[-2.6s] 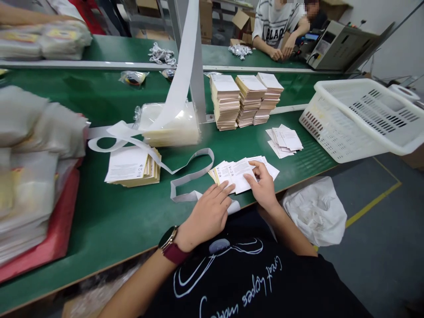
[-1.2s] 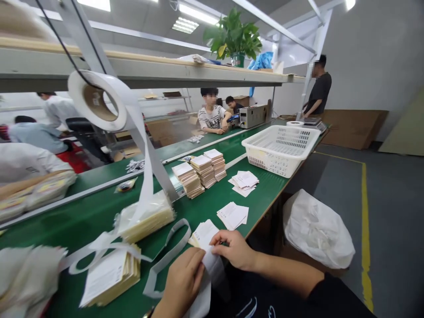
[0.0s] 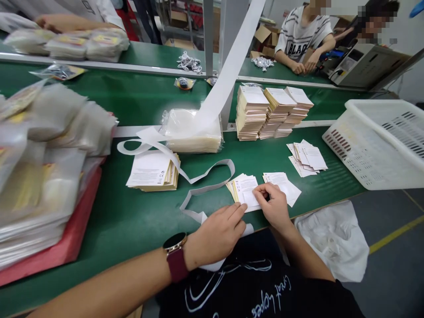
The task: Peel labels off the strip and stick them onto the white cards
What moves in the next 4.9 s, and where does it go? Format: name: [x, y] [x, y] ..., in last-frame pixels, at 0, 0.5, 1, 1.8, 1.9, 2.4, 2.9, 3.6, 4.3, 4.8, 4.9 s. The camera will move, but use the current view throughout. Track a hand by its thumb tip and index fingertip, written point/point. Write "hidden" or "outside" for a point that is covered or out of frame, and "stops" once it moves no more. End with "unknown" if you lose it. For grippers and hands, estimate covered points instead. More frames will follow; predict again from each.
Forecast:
white label strip: [246, 230] [248, 229] [248, 229] [243, 223] [243, 223] [243, 226] [243, 220] [263, 225] [261, 223] stops
white printed card: [248, 192] [248, 192] [250, 190] [269, 191] [266, 191] [268, 192] [268, 192] hidden hidden hidden hidden
white printed card: hidden hidden hidden [247, 191] [247, 191] [247, 191] [247, 191] [247, 191] [247, 191] [247, 191] [266, 186]
left hand: [239, 228]/[241, 230] [239, 228]/[241, 227] [240, 229]/[242, 228] [235, 215]/[238, 220] [234, 212]/[236, 219] [234, 213]/[236, 223] [232, 212]/[244, 200] [254, 217]/[257, 220] [250, 218]/[259, 218] stops
right hand: [255, 191]/[255, 196] [255, 191]/[253, 195] [251, 191]/[259, 189] [286, 180]/[285, 187] [287, 180]/[288, 188] [291, 186]/[297, 178] [253, 220]/[249, 217] [279, 186]/[278, 190] [274, 186]/[273, 189] [268, 185]/[269, 184] [268, 183]/[274, 174]

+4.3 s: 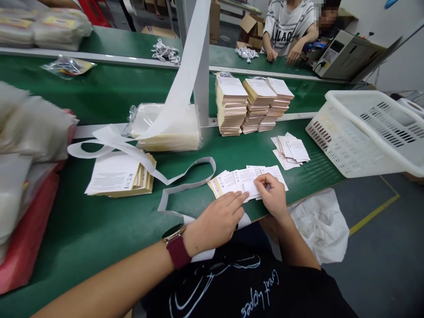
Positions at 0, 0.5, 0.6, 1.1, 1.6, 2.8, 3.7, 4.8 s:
white label strip: [243, 221] [243, 220] [243, 220] [243, 221] [237, 221] [227, 213] [241, 227] [241, 224]
white printed card: [242, 182] [242, 182] [247, 183] [253, 179] [265, 178] [265, 173] stops
small white label: hidden hidden hidden hidden hidden hidden [240, 185] [235, 193]
left hand: [232, 217]/[242, 216] [233, 217]/[242, 214] [232, 217]/[242, 214] [234, 214]/[240, 216] [226, 209]/[233, 216] [217, 193]/[224, 180] [233, 223]/[228, 226] [233, 223]/[233, 223]
right hand: [257, 182]/[256, 186] [251, 181]/[252, 180] [252, 179]/[258, 170] [257, 197]/[248, 190] [271, 193]/[268, 183] [233, 197]/[231, 193] [247, 179]/[244, 179] [239, 184]/[239, 182]

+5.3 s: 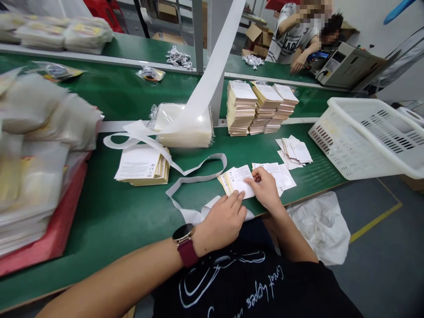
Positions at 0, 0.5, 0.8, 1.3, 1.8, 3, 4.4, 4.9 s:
white label strip: [248, 215] [248, 213] [240, 202] [234, 208] [243, 209] [247, 214] [246, 209] [244, 203]
white printed card: [242, 181] [254, 175] [266, 173] [266, 173] [266, 173] [266, 173] hidden hidden
white printed card: hidden [240, 179] [240, 179] [240, 179] [240, 179] [240, 179] [265, 174] [266, 173]
left hand: [240, 215]/[240, 213] [242, 212]/[242, 212] [230, 186]/[223, 204] [226, 186]/[227, 194] [232, 198]/[234, 202] [242, 217]/[240, 217] [238, 202]/[235, 211] [233, 193]/[236, 186]
right hand: [246, 178]/[251, 179] [262, 171]/[259, 173] [255, 189]/[254, 176] [240, 195]/[238, 190] [248, 193]/[245, 198] [249, 180]/[248, 184] [272, 171]/[273, 172] [250, 197]/[251, 189]

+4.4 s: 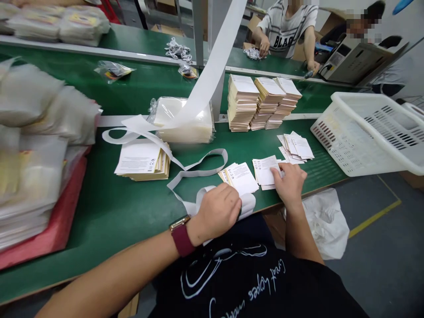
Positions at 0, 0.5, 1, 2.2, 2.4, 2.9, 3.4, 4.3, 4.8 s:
white printed card: [243, 178] [243, 178] [243, 178] [243, 178] [245, 177] [270, 170] [267, 166] stops
small white label: hidden hidden [257, 193] [247, 185] hidden hidden hidden hidden hidden
left hand: [239, 197]/[236, 206] [233, 188]/[236, 182] [241, 198]/[238, 204] [238, 208]/[241, 207] [238, 208]/[240, 207] [237, 193]/[235, 202] [237, 192]/[249, 183] [242, 208]/[241, 210] [242, 209]/[240, 210]
right hand: [273, 167]/[274, 168] [251, 192]/[252, 185] [267, 191]/[265, 193] [244, 175]/[251, 174] [248, 172]/[252, 176] [271, 170]/[274, 161] [251, 192]/[249, 188] [250, 176]/[251, 178] [249, 177]/[249, 180]

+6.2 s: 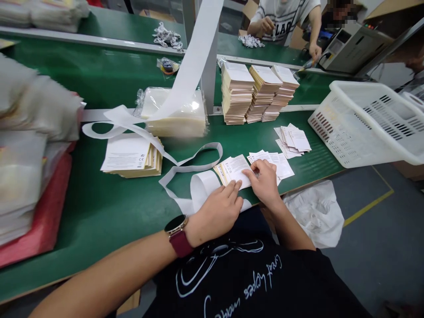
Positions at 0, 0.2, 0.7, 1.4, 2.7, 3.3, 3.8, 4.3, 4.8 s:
white label strip: [246, 204] [246, 204] [245, 204] [245, 202] [242, 203] [242, 201] [242, 203] [239, 203] [171, 225]
white printed card: [239, 170] [239, 171] [247, 171] [273, 160] hidden hidden hidden hidden hidden
loose pile of white cards: [275, 164] [275, 164] [275, 164] [275, 164] [276, 180] [280, 188] [285, 139] [280, 138] [280, 138]
left hand: [236, 205]/[237, 204] [235, 205]/[237, 202] [235, 204]/[237, 202] [237, 202]/[236, 202] [232, 196]/[235, 195] [232, 195]/[235, 195] [228, 195]/[235, 193] [225, 199]/[236, 192] [104, 214]/[120, 204]
right hand: [244, 168]/[250, 173] [246, 167]/[246, 173] [255, 167]/[250, 163] [278, 158]/[279, 146] [269, 206]/[263, 168] [281, 194]/[268, 179] [274, 147]/[276, 130] [291, 139]/[303, 124] [313, 135]/[331, 126]

